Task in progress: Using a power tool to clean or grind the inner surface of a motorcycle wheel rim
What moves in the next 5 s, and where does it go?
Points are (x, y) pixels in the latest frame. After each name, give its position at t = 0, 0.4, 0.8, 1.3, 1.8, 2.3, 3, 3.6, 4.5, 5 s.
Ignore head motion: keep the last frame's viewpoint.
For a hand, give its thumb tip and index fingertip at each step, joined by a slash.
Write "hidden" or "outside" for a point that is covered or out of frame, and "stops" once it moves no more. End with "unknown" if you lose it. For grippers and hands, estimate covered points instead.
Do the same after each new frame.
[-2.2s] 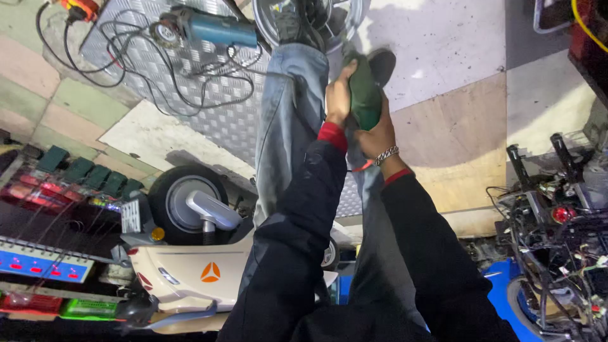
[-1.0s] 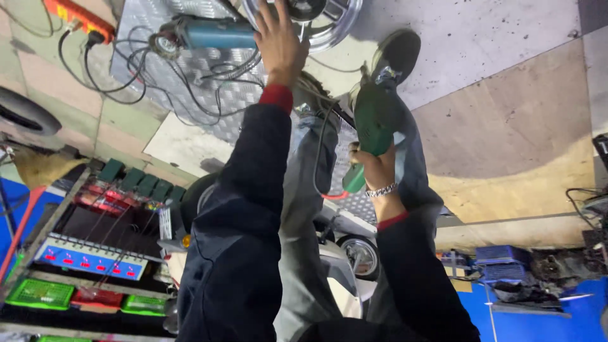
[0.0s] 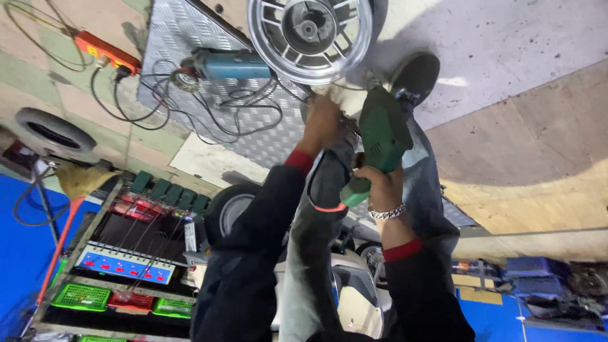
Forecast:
green electric drill: (382, 131) (369, 122) (369, 101) (341, 82) (323, 74) (326, 73) (330, 71) (335, 66) (328, 56) (327, 57)
left hand: (344, 116)/(344, 98) (269, 161)/(258, 147) (387, 45)/(361, 55) (359, 32)/(353, 42) (340, 26)/(334, 38) (335, 16)/(330, 30) (332, 30)/(338, 36) (336, 31)/(343, 29) (328, 17)/(337, 12) (326, 9)/(336, 7)
right hand: (358, 173)/(371, 154) (342, 168)/(349, 152) (336, 145)/(341, 127) (316, 114)/(344, 88) (299, 95)/(338, 69) (301, 98)/(342, 71) (321, 113)/(360, 66) (326, 109)/(364, 59) (318, 100)/(352, 51) (315, 101)/(348, 51)

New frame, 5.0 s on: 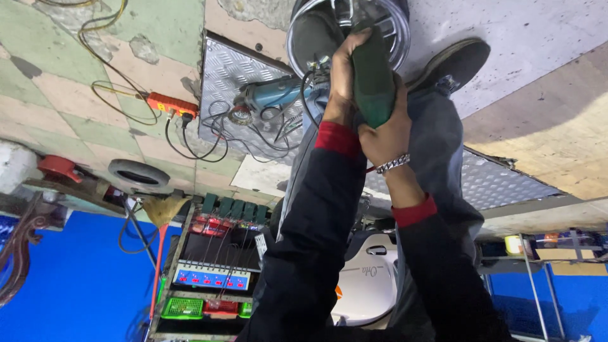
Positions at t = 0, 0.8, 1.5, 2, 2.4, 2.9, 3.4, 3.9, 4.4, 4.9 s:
green electric drill: (373, 79) (372, 94) (373, 93) (378, 91) (375, 92) (383, 82) (381, 79) (374, 80) (385, 99) (396, 94)
left hand: (364, 34)/(373, 27) (370, 66)/(372, 54) (373, 69)/(373, 52) (373, 56)/(379, 47) (368, 63)/(370, 52) (374, 41)/(374, 35) (370, 37)/(371, 32) (365, 35)/(370, 32) (380, 63)/(384, 54) (398, 54)/(397, 51)
right hand: (371, 125)/(396, 72) (363, 141)/(400, 94) (364, 141)/(401, 93) (369, 139)/(406, 90) (374, 138)/(401, 90) (377, 129)/(397, 81) (373, 126)/(393, 78) (369, 127)/(396, 74) (383, 145)/(409, 99) (379, 141)/(407, 94)

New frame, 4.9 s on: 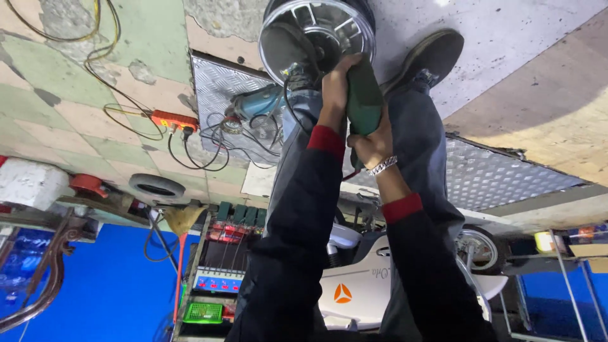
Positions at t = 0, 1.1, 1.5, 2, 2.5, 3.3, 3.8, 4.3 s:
left hand: (358, 57)/(360, 54) (359, 65)/(359, 65) (351, 64)/(358, 63) (356, 62)/(369, 68) (353, 69)/(360, 69) (353, 66)/(358, 63) (354, 66)/(361, 59) (355, 58)/(360, 53)
right hand: (351, 141)/(376, 94) (353, 145)/(375, 101) (358, 143)/(377, 96) (363, 145)/(385, 94) (359, 144)/(380, 99) (352, 144)/(373, 100) (350, 144)/(373, 98) (359, 139)/(377, 94)

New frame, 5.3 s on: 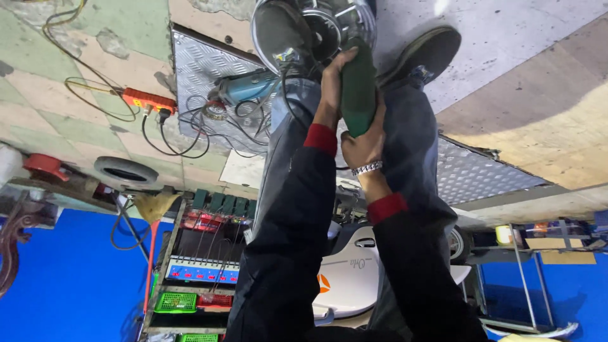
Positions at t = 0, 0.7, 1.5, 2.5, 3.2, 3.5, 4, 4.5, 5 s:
green electric drill: (358, 88) (358, 90) (365, 95) (360, 84) (359, 91) (366, 108) (367, 128) (366, 120) (365, 120)
left hand: (353, 51)/(361, 49) (354, 59)/(361, 48) (357, 57)/(366, 50) (353, 45)/(360, 42) (346, 57)/(354, 53) (353, 82)/(363, 70) (369, 97)/(371, 94) (365, 88)/(368, 86) (367, 88)/(377, 95)
right hand: (352, 135)/(379, 89) (348, 133)/(377, 95) (340, 138)/(361, 102) (359, 128)/(380, 78) (358, 137)/(377, 85) (360, 152)/(381, 108) (349, 169)/(376, 133) (357, 157)/(378, 124) (355, 160)/(374, 131)

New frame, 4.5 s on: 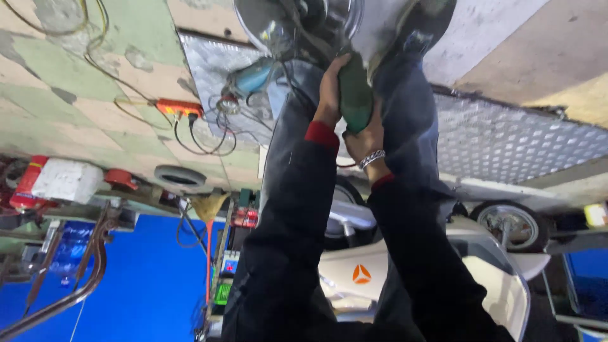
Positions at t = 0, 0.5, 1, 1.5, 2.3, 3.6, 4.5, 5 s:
green electric drill: (355, 91) (351, 91) (347, 85) (345, 85) (339, 79) (353, 75) (357, 73) (357, 71)
left hand: (347, 56)/(353, 54) (345, 55)/(360, 61) (342, 49)/(356, 51) (340, 48)/(353, 53) (331, 43)/(336, 42) (344, 35)/(349, 35) (345, 33)/(353, 44) (341, 42)/(348, 28)
right hand: (351, 132)/(369, 93) (347, 135)/(365, 101) (344, 133)/(372, 84) (339, 131)/(364, 82) (335, 121)/(356, 75) (339, 122)/(356, 80) stops

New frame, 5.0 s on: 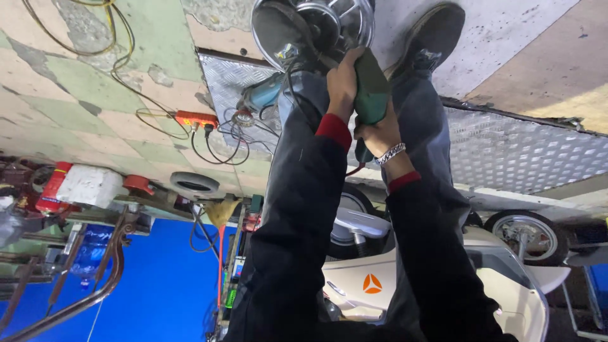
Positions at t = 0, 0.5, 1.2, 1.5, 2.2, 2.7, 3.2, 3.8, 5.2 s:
green electric drill: (371, 86) (363, 85) (353, 86) (363, 78) (355, 89) (347, 80) (351, 79) (354, 106) (351, 100)
left hand: (355, 60)/(362, 46) (349, 52)/(357, 44) (340, 54)/(347, 45) (359, 38)/(360, 32) (349, 49)/(353, 50) (336, 42)/(345, 44) (339, 43)/(347, 37) (361, 70)/(357, 73) (343, 80)/(346, 67)
right hand: (355, 135)/(369, 97) (351, 134)/(373, 83) (350, 134)/(370, 85) (354, 123)/(378, 75) (349, 133)/(369, 86) (346, 129)/(369, 75) (350, 126)/(372, 74) (344, 147)/(374, 106) (349, 144)/(378, 99)

